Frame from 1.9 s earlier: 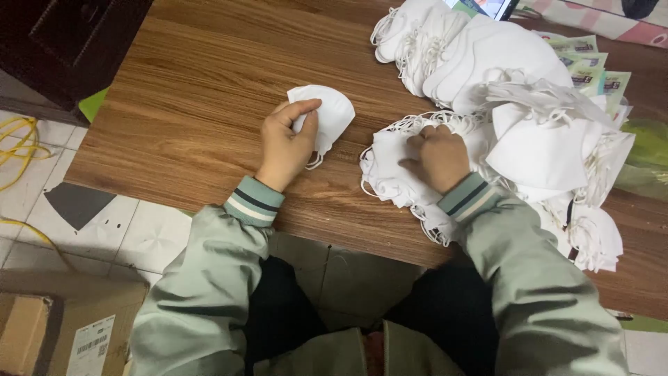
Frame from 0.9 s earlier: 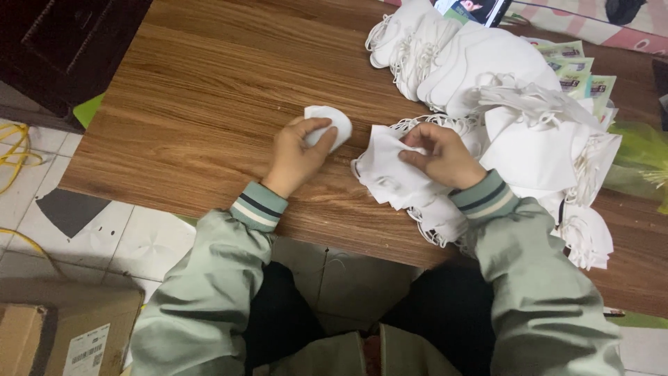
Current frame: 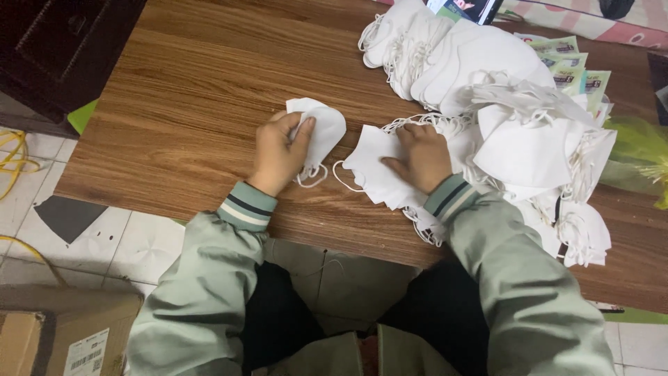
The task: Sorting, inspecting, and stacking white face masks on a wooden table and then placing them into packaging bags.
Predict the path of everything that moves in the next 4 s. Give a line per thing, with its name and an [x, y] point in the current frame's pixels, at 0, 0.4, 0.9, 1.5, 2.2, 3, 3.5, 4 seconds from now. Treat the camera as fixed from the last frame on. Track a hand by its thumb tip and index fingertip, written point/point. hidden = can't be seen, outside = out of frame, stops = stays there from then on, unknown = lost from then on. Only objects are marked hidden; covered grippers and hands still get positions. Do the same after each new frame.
stack of white face masks: [319, 129] [317, 129] [341, 157] [313, 116] [317, 124] [315, 121] [320, 128] [329, 140]
white face mask: [376, 162] [373, 167] [362, 167] hidden hidden hidden hidden hidden
left hand: [309, 121]/[312, 123] [304, 120]/[308, 122] [345, 145]/[351, 155] [303, 115]/[306, 120] [297, 110]/[302, 117] [297, 105]/[302, 111] [300, 111]/[306, 116] [312, 126]/[317, 130]
right hand: [386, 162]/[397, 133] [382, 147]/[384, 143] [376, 156]/[378, 149] [394, 148]/[395, 140] [401, 194]/[380, 161] [381, 168]/[381, 135] [391, 178]/[396, 154] [395, 178]/[396, 154]

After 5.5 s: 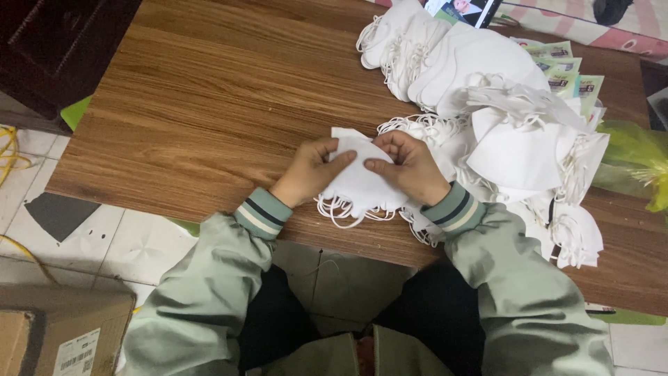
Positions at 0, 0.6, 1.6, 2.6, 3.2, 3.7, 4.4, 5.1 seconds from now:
stack of white face masks: [353, 172] [317, 138] [312, 137] [332, 164] [311, 136] [312, 140] [344, 165] [310, 128]
white face mask: hidden [375, 171] [374, 171] [353, 169] hidden hidden hidden hidden
left hand: [360, 160]/[363, 157] [295, 126]/[309, 120] [303, 130]/[309, 119] [338, 145]/[340, 150] [300, 118]/[304, 120] [303, 123]/[306, 127] [346, 145]/[352, 152] [297, 114]/[300, 114]
right hand: [363, 166]/[368, 146] [387, 176]/[386, 148] [384, 170]/[384, 159] [364, 155]/[364, 145] [384, 177]/[384, 146] [385, 170]/[385, 160] [375, 153]/[374, 151] [381, 167]/[385, 142]

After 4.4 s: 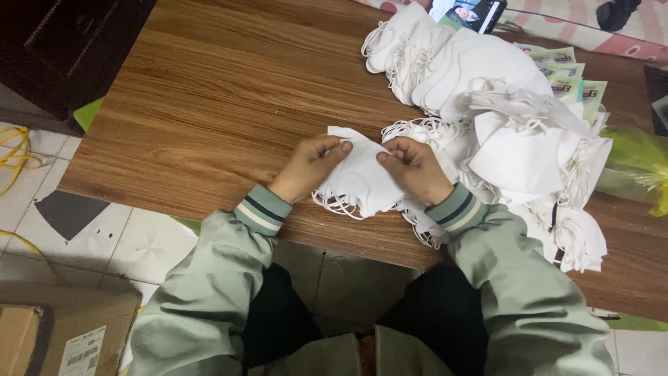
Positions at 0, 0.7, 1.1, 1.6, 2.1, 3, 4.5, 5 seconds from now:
stack of white face masks: [350, 167] [317, 131] [319, 136] [336, 158] [352, 175] [319, 138] stops
left hand: [352, 147]/[358, 154] [304, 116]/[307, 117] [306, 120]/[309, 121] [335, 145]/[340, 146] [361, 157]/[364, 158] [309, 123]/[311, 121] [307, 127]/[308, 122] [306, 129]/[307, 126]
right hand: [380, 156]/[379, 153] [386, 170]/[390, 145] [384, 177]/[380, 150] [369, 166]/[368, 158] [365, 159]/[366, 156] [380, 169]/[375, 151] [383, 183]/[382, 156] [385, 163]/[383, 155]

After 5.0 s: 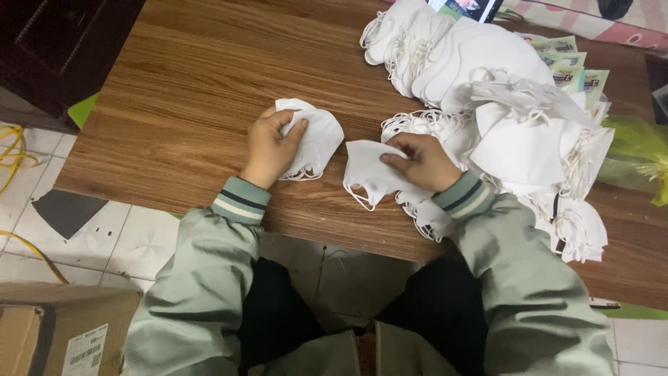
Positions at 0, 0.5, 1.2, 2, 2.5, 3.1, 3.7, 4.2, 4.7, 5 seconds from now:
stack of white face masks: [315, 136] [347, 161] [314, 131] [320, 131] [342, 152] [319, 131] [352, 180] [354, 183] [323, 142] [325, 141]
white face mask: hidden hidden [373, 171] [372, 174] [384, 154] [391, 145] [362, 183] [360, 187] hidden hidden
left hand: [303, 123]/[304, 120] [344, 139]/[351, 140] [302, 121]/[301, 114] [305, 119]/[307, 113] [335, 136]/[335, 130] [311, 123]/[312, 116] [361, 162]/[365, 161] [365, 168]/[366, 161] [311, 126]/[310, 121] [313, 121]/[311, 117]
right hand: [384, 157]/[382, 148] [368, 156]/[370, 156] [391, 161]/[387, 147] [389, 156]/[380, 145] [378, 170]/[373, 166] [407, 151]/[388, 138] [373, 172]/[371, 154] [368, 171]/[375, 153] [407, 189]/[394, 155] [404, 189]/[393, 160]

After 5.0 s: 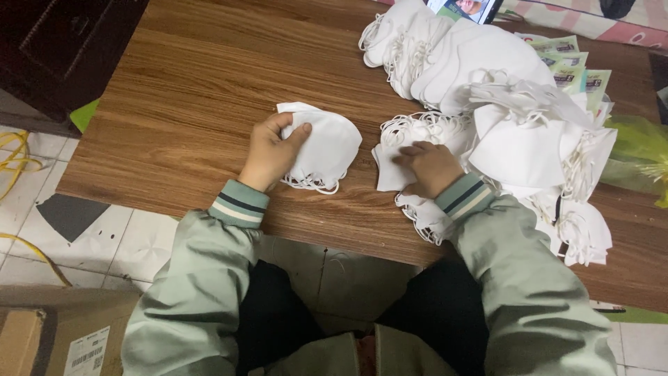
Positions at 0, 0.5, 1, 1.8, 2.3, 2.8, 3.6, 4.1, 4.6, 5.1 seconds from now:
stack of white face masks: [325, 144] [321, 144] [318, 142] [350, 172] [350, 165] [360, 171] [356, 176] [355, 174] [361, 181] [378, 145]
white face mask: [392, 165] [390, 164] [398, 153] [366, 175] [364, 173] hidden hidden hidden hidden hidden
left hand: [312, 124]/[311, 121] [308, 126]/[308, 122] [304, 125]/[304, 122] [350, 147]/[355, 146] [349, 157]/[352, 142] [352, 159]/[357, 143] [352, 172]/[350, 119] [348, 161]/[333, 108] [357, 168]/[346, 108] [370, 102]/[349, 108]
right hand: [404, 192]/[393, 162] [395, 173]/[393, 165] [419, 127]/[412, 124] [381, 150]/[373, 148] [377, 150]/[375, 143] [367, 181]/[368, 151] [362, 186]/[366, 151] [362, 178]/[363, 153] [360, 182]/[360, 162] [379, 154]/[395, 133]

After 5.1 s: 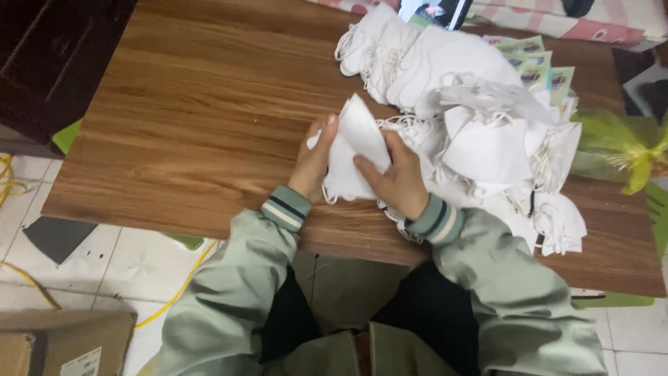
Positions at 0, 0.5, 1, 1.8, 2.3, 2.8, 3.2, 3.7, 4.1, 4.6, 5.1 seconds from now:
stack of white face masks: [355, 148] [373, 175] [374, 183] stops
left hand: [342, 108]/[326, 115] [362, 124]/[375, 133] [369, 123]/[393, 135] [361, 129]/[391, 136] [364, 127]/[383, 136] [361, 123]/[378, 141] [363, 122]/[380, 142] [360, 123]/[374, 143] [361, 126]/[374, 143] stops
right hand: [357, 157]/[370, 136] [400, 173]/[390, 156] [400, 170]/[392, 143] [400, 179]/[393, 136] [401, 174]/[397, 153] [402, 164]/[393, 149] [406, 169]/[405, 137] [397, 175]/[396, 149] [399, 174]/[393, 153] [400, 170]/[394, 145] [395, 178]/[393, 152]

